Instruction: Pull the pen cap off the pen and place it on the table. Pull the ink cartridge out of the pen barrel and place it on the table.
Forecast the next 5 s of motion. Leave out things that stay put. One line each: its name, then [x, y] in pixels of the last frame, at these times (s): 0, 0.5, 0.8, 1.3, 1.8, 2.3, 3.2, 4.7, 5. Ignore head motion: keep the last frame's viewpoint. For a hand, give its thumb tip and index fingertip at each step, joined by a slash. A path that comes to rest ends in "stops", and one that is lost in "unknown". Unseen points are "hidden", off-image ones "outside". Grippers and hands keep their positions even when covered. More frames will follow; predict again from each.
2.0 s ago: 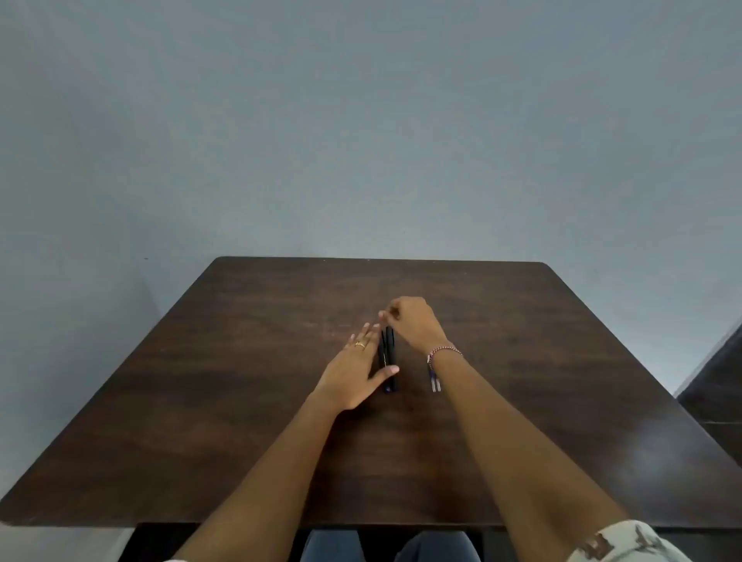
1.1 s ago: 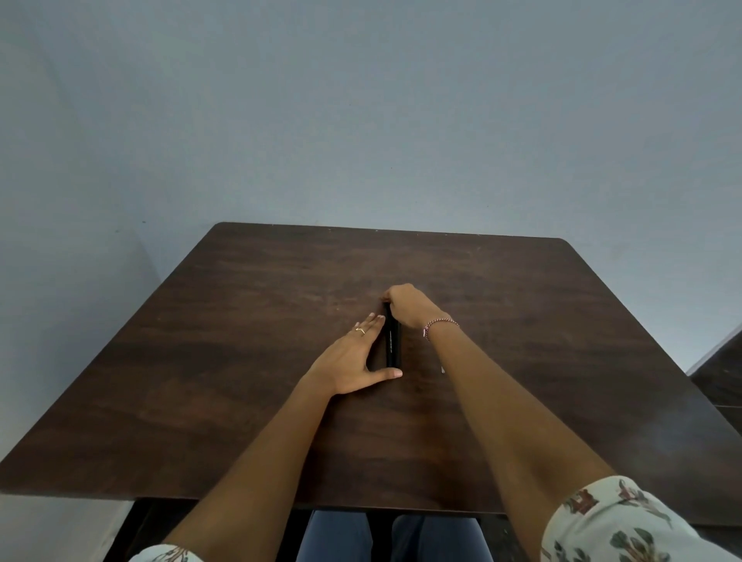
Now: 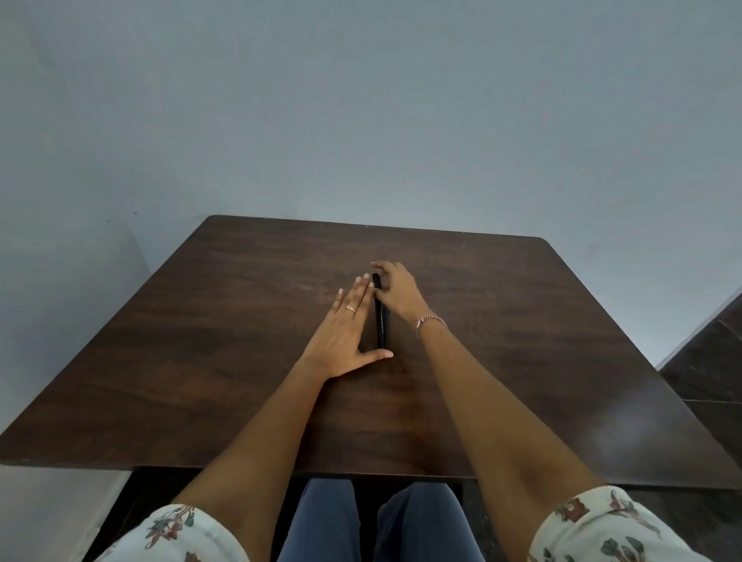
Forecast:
black pen barrel: [381, 323] [391, 315] [395, 328] [384, 300] [387, 294] [389, 299] [372, 351] [379, 362] [379, 365]
black pen cap: [377, 283] [386, 275] [381, 279] [374, 275] [379, 272] [380, 277] [354, 280] hidden hidden
left hand: [396, 349]/[369, 281] [398, 328]/[363, 264] [378, 269]/[376, 270] [368, 261]/[391, 268] [374, 258]/[396, 265] [375, 263]/[399, 274] [354, 273]/[349, 274] [367, 311]/[377, 304] [368, 315]/[374, 305]
right hand: [375, 290]/[374, 265] [385, 293]/[378, 293] [380, 294]/[371, 298] [379, 294]/[370, 303] [384, 286]/[372, 294] [380, 286]/[369, 312] [365, 335]/[368, 329] [371, 340]/[371, 331] [371, 337]/[365, 339]

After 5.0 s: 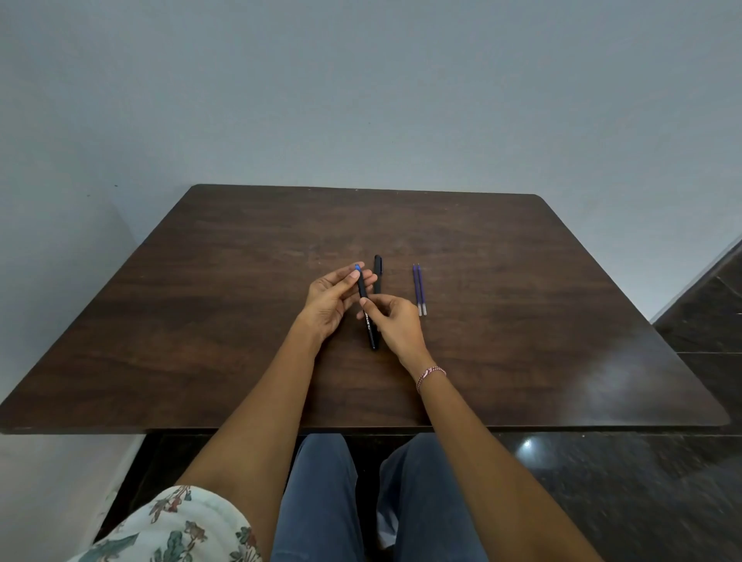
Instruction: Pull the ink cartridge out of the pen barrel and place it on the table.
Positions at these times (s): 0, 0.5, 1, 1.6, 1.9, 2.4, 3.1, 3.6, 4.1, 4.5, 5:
left hand: [359, 277]/[364, 267] [361, 275]/[356, 267] [352, 275]/[358, 261] [359, 275]/[356, 262] [350, 272]/[354, 260] [351, 270]/[353, 262] [347, 269]/[349, 264] [352, 276]/[353, 263] [349, 272]/[354, 262] stops

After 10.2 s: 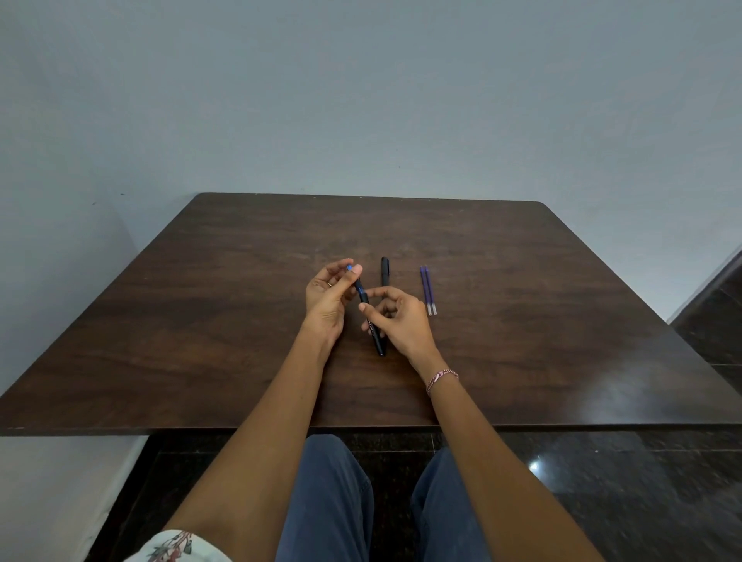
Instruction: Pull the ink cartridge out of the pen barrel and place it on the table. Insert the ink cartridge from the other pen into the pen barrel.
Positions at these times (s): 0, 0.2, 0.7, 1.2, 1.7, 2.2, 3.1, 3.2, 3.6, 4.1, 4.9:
black pen barrel: [374, 330] [372, 331] [373, 330] [372, 328] [374, 324] [375, 319] [380, 313] [380, 314] [377, 318] stops
blue-tipped pen grip section: [356, 279] [348, 279] [354, 279] [329, 246] [316, 284] stops
dark thin ink cartridge: hidden hidden hidden [357, 281] [360, 277] [362, 273] [378, 264] [379, 262] [379, 254] [367, 247] [282, 293]
left hand: [360, 272]/[352, 263] [353, 269]/[342, 262] [356, 268]/[348, 262] [332, 236]/[324, 230] [323, 274]/[312, 271] [316, 265]/[303, 262] [380, 268]/[376, 267] [380, 265]/[376, 263] [379, 243]/[377, 241] [358, 220]/[354, 218] [293, 267]/[279, 268]
right hand: [359, 305]/[363, 293] [356, 309]/[361, 298] [358, 307]/[361, 297] [359, 306]/[363, 293] [363, 301]/[366, 290] [365, 299]/[369, 284] [369, 295]/[380, 285] [369, 295]/[380, 284] [366, 298]/[378, 289] [364, 302]/[374, 296] [364, 302]/[374, 294]

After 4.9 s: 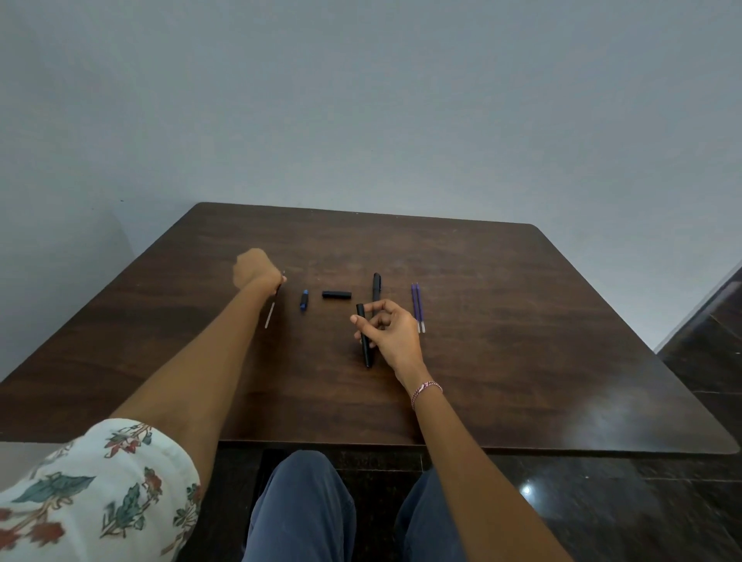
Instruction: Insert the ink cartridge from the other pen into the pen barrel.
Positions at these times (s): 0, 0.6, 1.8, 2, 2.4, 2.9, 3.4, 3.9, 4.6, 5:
black pen barrel: [364, 337] [364, 336] [362, 328] [365, 325] [363, 317] [356, 303] stops
blue ink cartridge: [420, 308] [420, 308] [420, 308] [420, 308] [420, 308] [420, 308] [420, 308] [424, 309] [410, 283] [379, 246]
left hand: [286, 279]/[272, 280] [284, 284]/[268, 282] [362, 310]/[364, 306] [366, 320]/[367, 308] [368, 323]/[364, 309] [362, 307]/[355, 296] [360, 309]/[353, 297] [359, 309]/[353, 296] [361, 312]/[355, 297] [362, 315]/[356, 300]
right hand: [354, 317]/[364, 310] [354, 317]/[363, 309] [367, 307]/[377, 304] [369, 306]/[377, 305] [369, 304]/[374, 302] [439, 284]/[440, 283] [416, 299]/[432, 299] [427, 297]/[435, 299] [419, 267]/[420, 271] [389, 238]/[392, 234]

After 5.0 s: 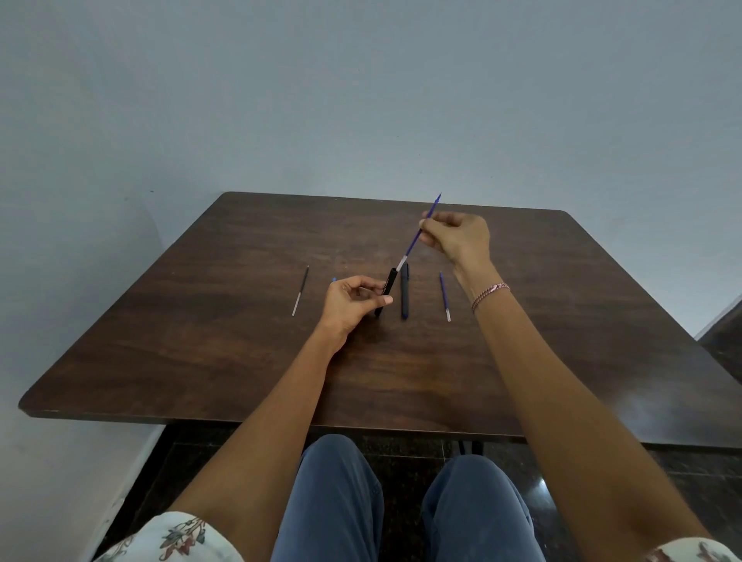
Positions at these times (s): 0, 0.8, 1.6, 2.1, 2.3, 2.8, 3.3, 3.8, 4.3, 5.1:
black pen barrel: [386, 291] [382, 288] [322, 271] [316, 268] [318, 267] [314, 266] [351, 271] [366, 288] stops
blue-tipped pen grip section: [334, 280] [334, 280] [334, 280] [334, 280] [344, 275] [368, 262] [395, 247] [431, 268] [441, 268] [427, 269]
blue ink cartridge: [420, 231] [392, 240] [316, 232] [305, 228] [305, 228] [299, 230] [358, 240] [407, 274] stops
left hand: [391, 302]/[386, 287] [387, 297]/[381, 282] [327, 276]/[318, 270] [321, 277]/[312, 270] [321, 277]/[313, 270] [320, 276]/[312, 270] [353, 282]/[347, 271] [369, 296]/[368, 283] stops
right hand: [420, 225]/[423, 220] [385, 248]/[391, 251] [372, 239]/[375, 242] [330, 271]/[335, 270] [331, 268]/[335, 269] [322, 274]/[334, 279] [394, 249]/[403, 235] [426, 269]/[442, 253] [439, 271]/[455, 261] [425, 271]/[440, 261]

